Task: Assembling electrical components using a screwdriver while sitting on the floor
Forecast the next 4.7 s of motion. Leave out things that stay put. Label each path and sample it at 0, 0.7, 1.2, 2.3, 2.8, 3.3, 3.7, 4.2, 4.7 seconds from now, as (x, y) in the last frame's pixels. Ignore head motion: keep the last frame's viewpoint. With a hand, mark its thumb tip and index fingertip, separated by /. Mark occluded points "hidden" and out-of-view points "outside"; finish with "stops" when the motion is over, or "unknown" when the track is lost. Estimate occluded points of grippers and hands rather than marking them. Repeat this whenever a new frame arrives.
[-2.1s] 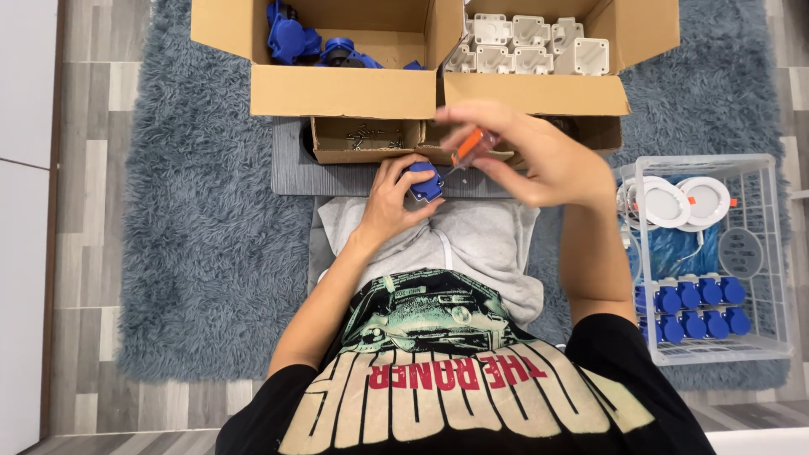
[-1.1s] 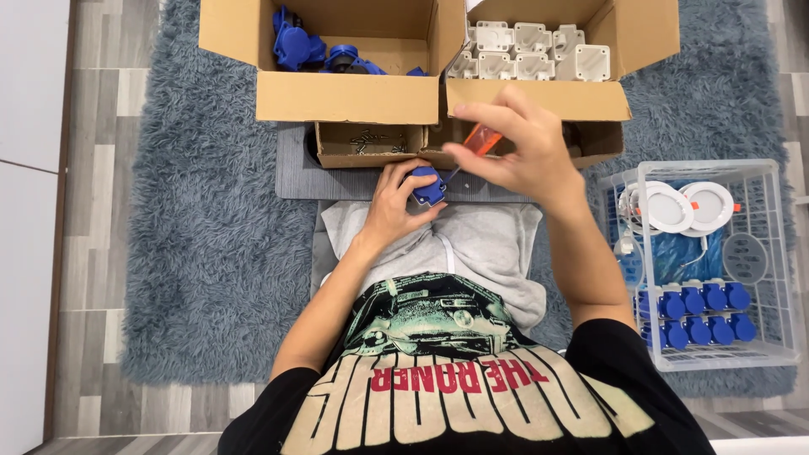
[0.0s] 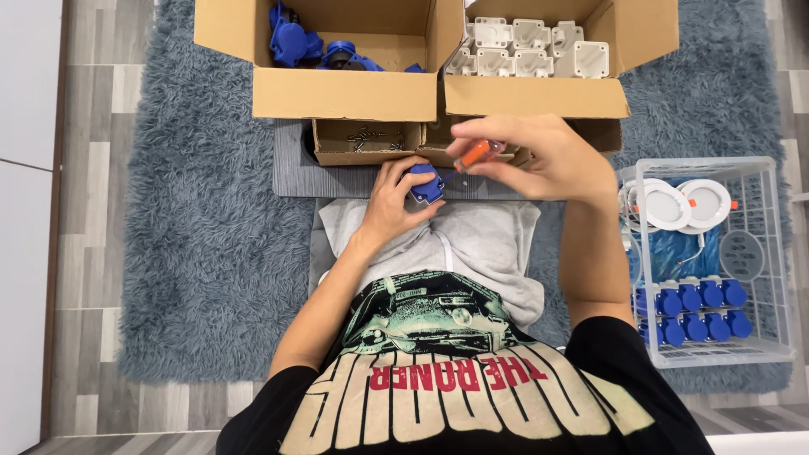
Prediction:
right hand: (474, 165)/(454, 130) (462, 161)/(450, 124) (486, 163)/(458, 116) (443, 150)/(452, 110) (451, 148)/(453, 113) (478, 167)/(455, 134) (449, 154)/(441, 114) (438, 145)/(446, 110) (450, 155)/(448, 118)

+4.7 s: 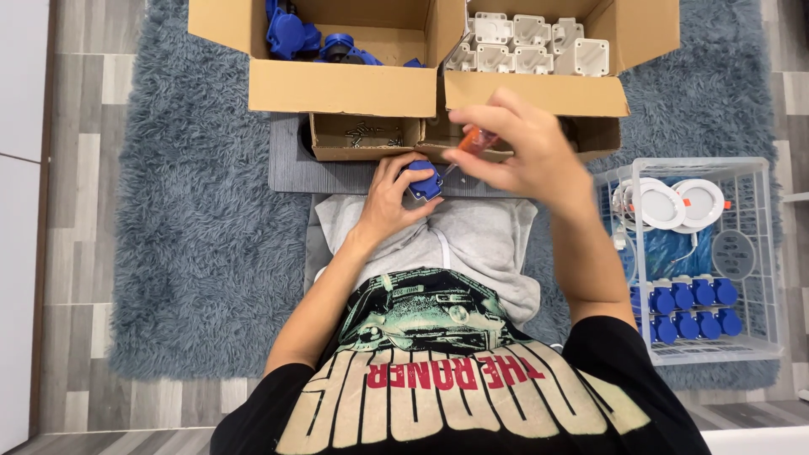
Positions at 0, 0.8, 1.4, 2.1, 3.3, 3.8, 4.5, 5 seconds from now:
blue and white industrial socket: (423, 181) (424, 181) (425, 180) (426, 184) (445, 235) (444, 230) stops
orange-handled screwdriver: (470, 143) (469, 141) (471, 145) (452, 247) hidden hidden (468, 258) (468, 258)
left hand: (438, 198)/(433, 172) (439, 198)/(434, 172) (438, 198)/(433, 172) (441, 202)/(435, 175) (455, 261)/(453, 227) (447, 257)/(447, 211) (442, 243)/(438, 205) (440, 256)/(443, 221)
right hand: (451, 152)/(450, 115) (438, 130)/(453, 92) (442, 142)/(456, 95) (445, 255)/(453, 242) (476, 222)/(448, 203) (447, 248)/(455, 198) (440, 255)/(456, 209) (456, 237)/(456, 203)

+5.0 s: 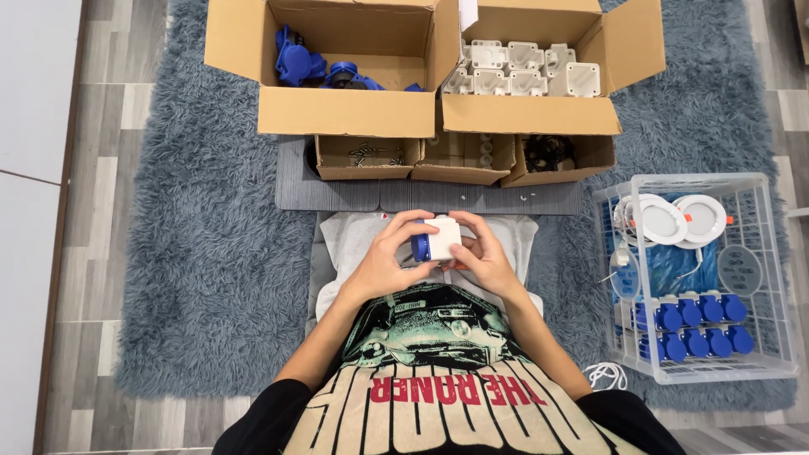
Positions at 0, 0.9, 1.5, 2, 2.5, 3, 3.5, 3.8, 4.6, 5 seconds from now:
left hand: (436, 266)/(437, 232) (436, 266)/(435, 224) (438, 266)/(433, 219) (437, 266)/(435, 219) (436, 267)/(434, 221) (433, 262)/(431, 227) (430, 264)/(426, 216) (431, 268)/(431, 222) stops
right hand: (453, 248)/(452, 216) (456, 245)/(450, 218) (460, 246)/(449, 212) (447, 258)/(446, 222) (456, 247)/(452, 217) (452, 250)/(443, 221) (442, 265)/(448, 221) (444, 258)/(444, 219) (454, 250)/(451, 214) (444, 254)/(446, 214)

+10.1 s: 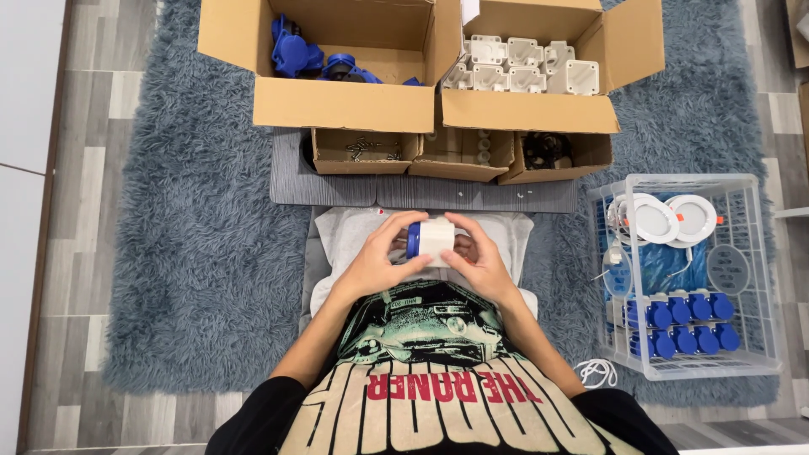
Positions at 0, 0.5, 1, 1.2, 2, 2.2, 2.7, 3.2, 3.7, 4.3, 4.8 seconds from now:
right hand: (442, 254)/(446, 212) (435, 266)/(442, 221) (454, 243)/(444, 213) (443, 251)/(444, 215) (452, 247)/(446, 218) (448, 251)/(446, 220) (443, 253)/(447, 212) (435, 270)/(442, 233) (432, 259)/(444, 226) (428, 264)/(446, 226) (443, 254)/(449, 211)

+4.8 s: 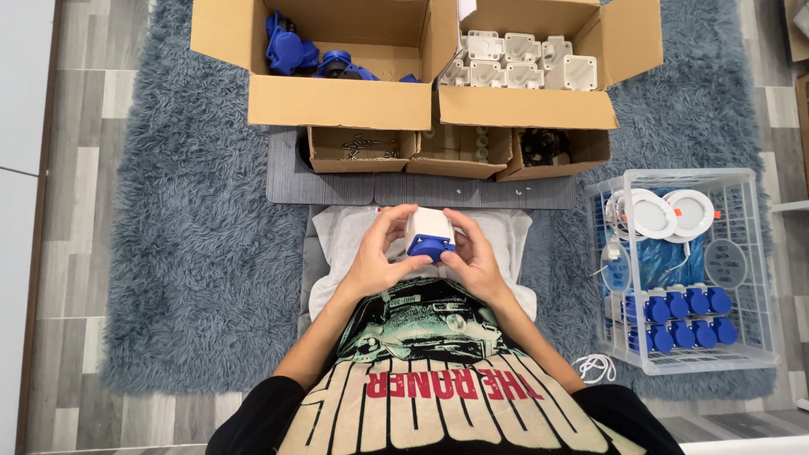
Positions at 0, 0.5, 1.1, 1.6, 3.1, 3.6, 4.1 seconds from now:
blue and white industrial socket: (430, 235) (435, 242) (433, 240) (430, 236) (653, 306) (623, 293) (605, 290)
left hand: (432, 262)/(416, 206) (426, 263)/(426, 217) (421, 261)/(426, 217) (408, 244)/(413, 216) (451, 276)/(459, 259) (445, 275)/(452, 258) (443, 264)/(451, 244)
right hand: (441, 251)/(447, 208) (456, 246)/(447, 213) (450, 246)/(446, 211) (448, 244)/(442, 212) (643, 301)/(661, 304) (612, 294)/(618, 277) (604, 283)/(602, 275)

